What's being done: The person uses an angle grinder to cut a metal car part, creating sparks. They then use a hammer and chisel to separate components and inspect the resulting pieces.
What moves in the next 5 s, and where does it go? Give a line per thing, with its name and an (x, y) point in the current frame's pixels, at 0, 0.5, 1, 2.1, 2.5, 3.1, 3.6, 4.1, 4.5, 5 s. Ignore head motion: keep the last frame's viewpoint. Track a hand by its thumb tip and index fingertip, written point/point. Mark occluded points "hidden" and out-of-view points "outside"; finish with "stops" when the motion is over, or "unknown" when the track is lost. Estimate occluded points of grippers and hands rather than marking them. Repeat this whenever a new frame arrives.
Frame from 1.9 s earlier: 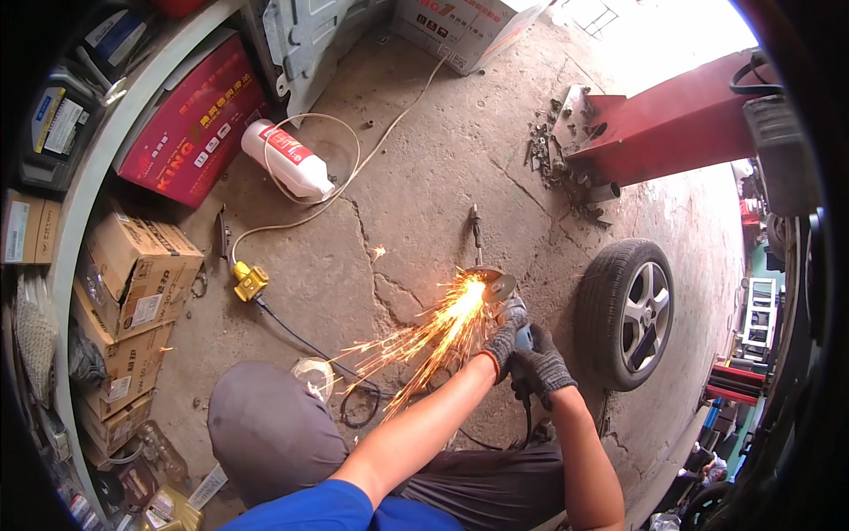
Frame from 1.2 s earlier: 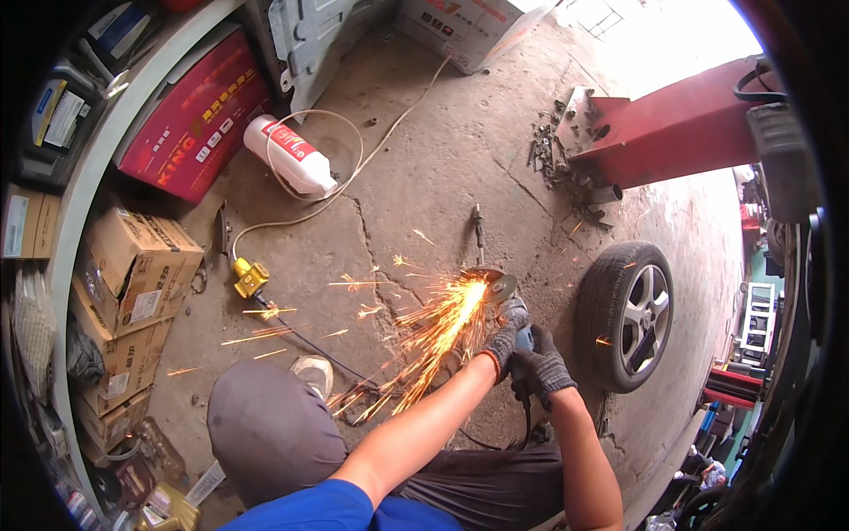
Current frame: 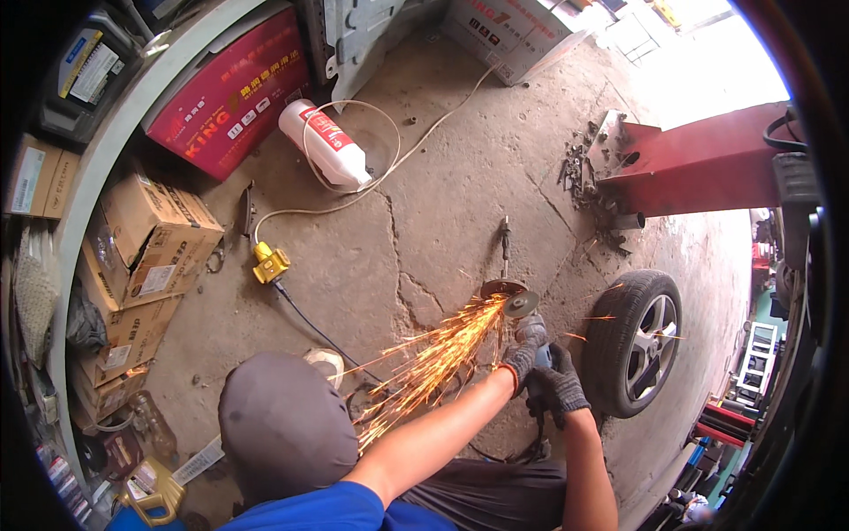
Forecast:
left hand: (539, 331)/(545, 338) (553, 342)/(556, 354) (547, 333)/(552, 344) (543, 330)/(553, 340) stops
right hand: (534, 366)/(550, 346) (551, 378)/(562, 353) (547, 375)/(559, 343) (544, 371)/(556, 340) (543, 370)/(556, 339) stops

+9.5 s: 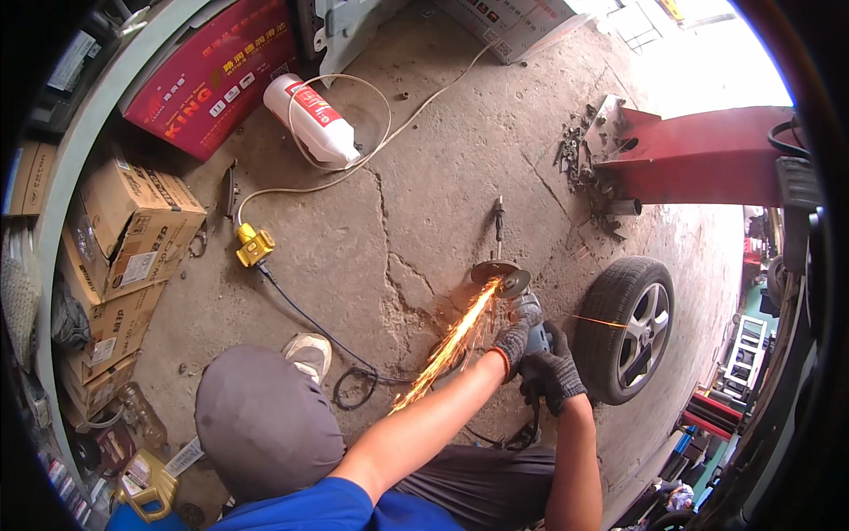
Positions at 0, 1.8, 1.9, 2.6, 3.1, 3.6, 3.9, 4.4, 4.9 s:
blue-grey angle grinder: (533, 329) (534, 331) (534, 331) (532, 330) (532, 332) (533, 331) (532, 330) (532, 331) (548, 344)
left hand: (533, 312)/(544, 323) (534, 312)/(545, 323) (534, 312)/(545, 323) (533, 311)/(544, 322) (534, 311)/(545, 323) (534, 311)/(546, 323) (534, 312)/(545, 324) (533, 312)/(543, 323) (553, 327)/(557, 340)
right hand: (528, 355)/(546, 324) (526, 356)/(545, 323) (525, 356)/(545, 323) (525, 357)/(545, 324) (525, 357)/(545, 324) (526, 356)/(545, 324) (525, 354)/(544, 324) (525, 357)/(544, 325) (542, 373)/(561, 338)

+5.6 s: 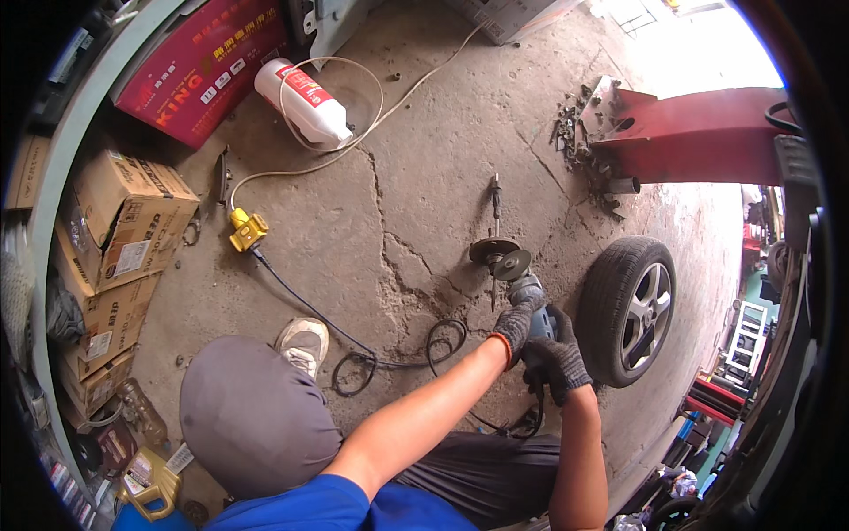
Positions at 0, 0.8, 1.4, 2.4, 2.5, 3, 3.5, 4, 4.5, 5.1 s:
blue-grey angle grinder: (535, 315) (532, 312) (531, 308) (534, 309) (535, 310) (533, 309) (533, 309) (535, 309) (550, 318) (586, 345)
right hand: (529, 340)/(549, 307) (527, 337)/(546, 302) (526, 334)/(546, 302) (528, 332)/(547, 300) (528, 332)/(547, 301) (525, 332)/(546, 301) (526, 333)/(546, 301) (527, 332)/(546, 302) (546, 374)/(569, 316) (560, 422)/(603, 347)

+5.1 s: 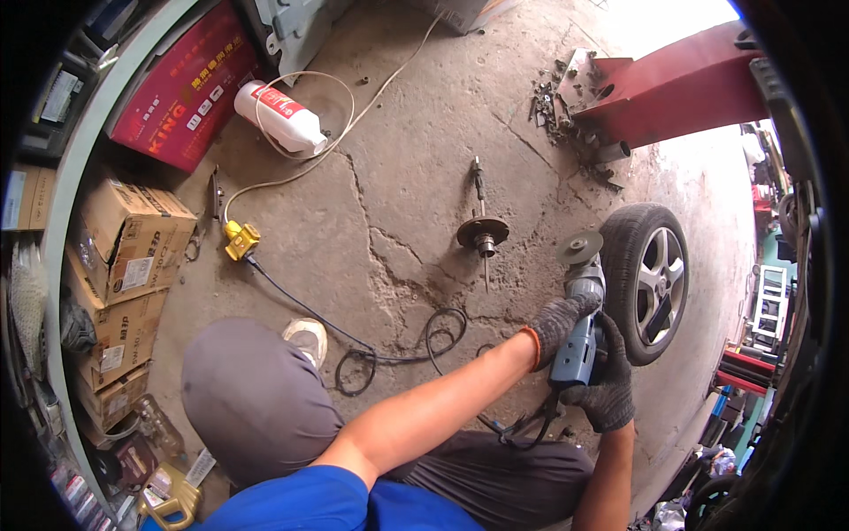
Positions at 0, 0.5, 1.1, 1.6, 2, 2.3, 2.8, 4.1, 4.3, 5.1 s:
blue-grey angle grinder: (581, 312) (593, 276) (570, 239) (570, 239) (557, 235) (564, 236) (568, 244) stops
yellow-handled chisel: hidden hidden hidden hidden hidden hidden (553, 487) (553, 487) (553, 487) (552, 409)
left hand: (595, 300)/(596, 311) (593, 324)/(565, 303) (423, 336)/(408, 316) (448, 341)/(436, 323) (450, 342)/(436, 324) (457, 338)/(444, 319) (432, 305)/(436, 291) (435, 255)/(449, 240) (424, 249)/(438, 230) (572, 386)/(587, 374)
right hand: (560, 399)/(603, 313) (565, 314)/(588, 293) (548, 266)/(570, 254) (549, 265)/(571, 252) (539, 265)/(565, 249) (544, 270)/(571, 256) (451, 459)/(456, 453) (503, 501)/(512, 504) (509, 486)/(512, 493) (574, 412)/(579, 406)

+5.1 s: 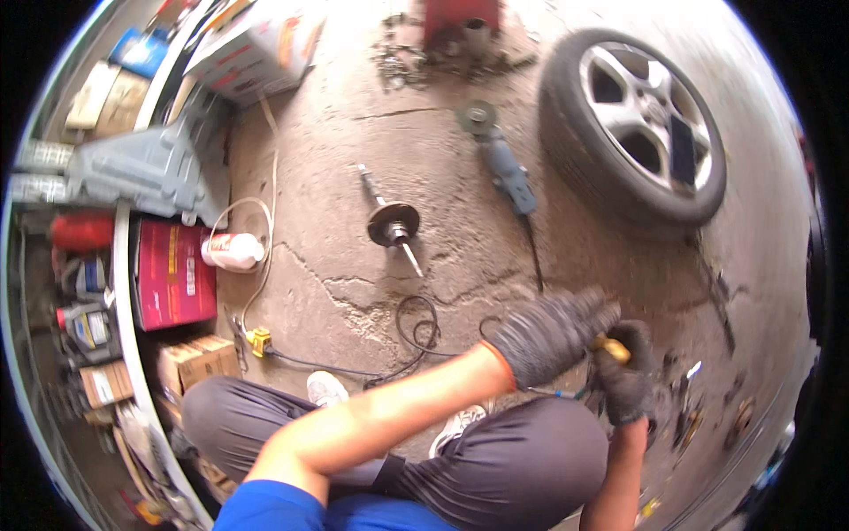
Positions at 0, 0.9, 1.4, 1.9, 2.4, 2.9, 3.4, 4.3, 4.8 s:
yellow-handled chisel: (610, 349) (355, 199) (364, 192) (375, 183) (391, 174) stops
short sledgehammer: hidden (632, 351) (666, 303) (548, 138) (492, 180) (492, 183) (495, 185) (479, 182) (478, 182)
left hand: (568, 327)/(583, 299) (364, 205)/(346, 199) (369, 200)/(350, 193) (368, 199)/(340, 182) (373, 192)/(356, 181) (374, 196)/(356, 179) (376, 195)/(352, 176) (378, 192)/(360, 181) (373, 193)/(357, 184)
right hand: (604, 355)/(614, 342) (659, 335)/(668, 323) (656, 302)/(660, 285) (481, 200)/(483, 165) (429, 238)/(429, 211) (435, 244)/(441, 224) (433, 247)/(442, 228) (433, 241)/(441, 222) (434, 238)/(441, 221)

